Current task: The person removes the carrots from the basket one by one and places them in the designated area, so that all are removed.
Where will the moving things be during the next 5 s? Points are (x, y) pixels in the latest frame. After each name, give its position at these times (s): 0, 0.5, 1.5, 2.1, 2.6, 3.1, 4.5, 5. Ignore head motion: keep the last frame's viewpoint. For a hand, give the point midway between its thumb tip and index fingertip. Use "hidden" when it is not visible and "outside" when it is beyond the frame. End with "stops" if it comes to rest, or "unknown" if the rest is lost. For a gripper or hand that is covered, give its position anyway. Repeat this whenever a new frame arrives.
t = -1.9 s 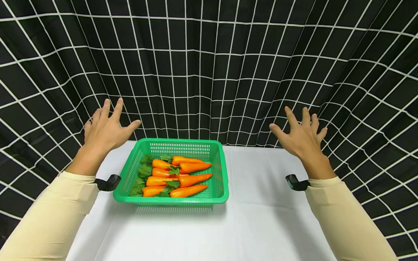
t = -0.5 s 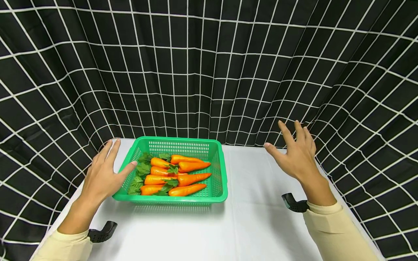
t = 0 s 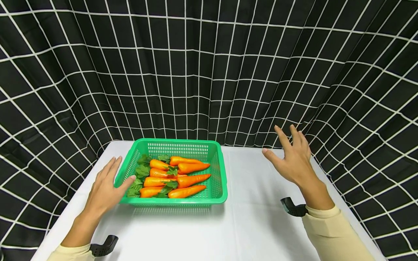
left hand: (130, 165) (132, 173) (132, 179) (132, 180) unknown
right hand: (274, 138) (272, 141) (261, 140) (245, 133) (217, 129) (192, 135) (184, 163) (188, 168)

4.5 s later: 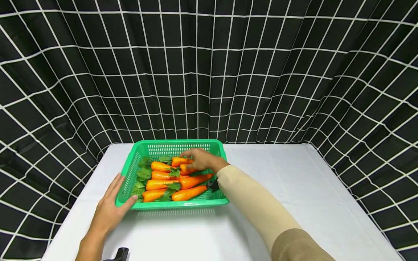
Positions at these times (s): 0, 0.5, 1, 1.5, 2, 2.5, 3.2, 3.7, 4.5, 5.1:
orange carrot with green leaves: (191, 169) (191, 170) (187, 167) (189, 159) (191, 151) (200, 150) (219, 152) (230, 145) (243, 140) (240, 145)
right hand: (186, 163) (190, 169) (186, 166) (185, 154) (189, 144) (203, 140) (226, 133) (238, 131) (250, 129) (246, 136)

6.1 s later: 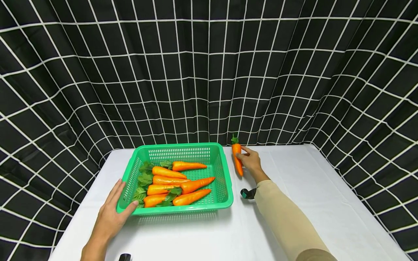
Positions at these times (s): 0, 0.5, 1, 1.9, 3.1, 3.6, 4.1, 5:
right hand: (243, 150) (242, 154) (241, 154) (248, 147) (249, 134) (234, 123) (213, 121) (190, 133)

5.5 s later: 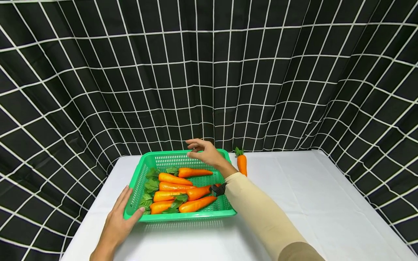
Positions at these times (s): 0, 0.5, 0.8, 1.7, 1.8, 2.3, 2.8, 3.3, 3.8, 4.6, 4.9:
orange carrot with green leaves: (193, 173) (193, 173) (193, 173) (195, 177) (195, 177) (195, 177) (192, 175) (188, 170) (187, 166) (204, 174) (212, 175)
right hand: (191, 149) (188, 159) (187, 162) (189, 174) (189, 174) (191, 173) (187, 168) (185, 162) (185, 156) (206, 160) (215, 160)

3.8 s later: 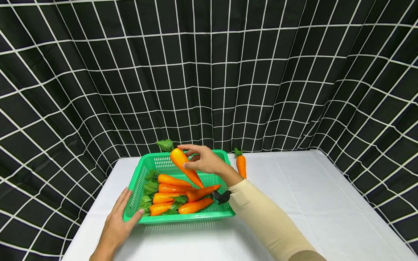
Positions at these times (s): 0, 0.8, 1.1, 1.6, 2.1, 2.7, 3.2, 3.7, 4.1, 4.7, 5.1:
orange carrot with green leaves: (185, 167) (202, 174) (211, 175) (231, 165) (248, 157) (256, 153) (262, 153) (264, 156) (262, 159) (259, 163) (260, 168)
right hand: (184, 157) (205, 160) (213, 160) (237, 152) (254, 144) (262, 140) (267, 141) (268, 146) (267, 150) (264, 154) (263, 160)

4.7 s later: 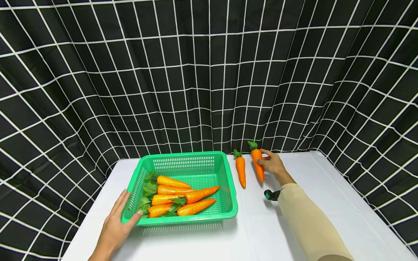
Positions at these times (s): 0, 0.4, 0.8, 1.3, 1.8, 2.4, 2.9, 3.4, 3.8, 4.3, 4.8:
orange carrot with green leaves: (259, 165) (259, 170) stops
right hand: (263, 155) (262, 161) (263, 163) (264, 162) (266, 162) (268, 166) (266, 164) (268, 160) (272, 157) (273, 162) (270, 162)

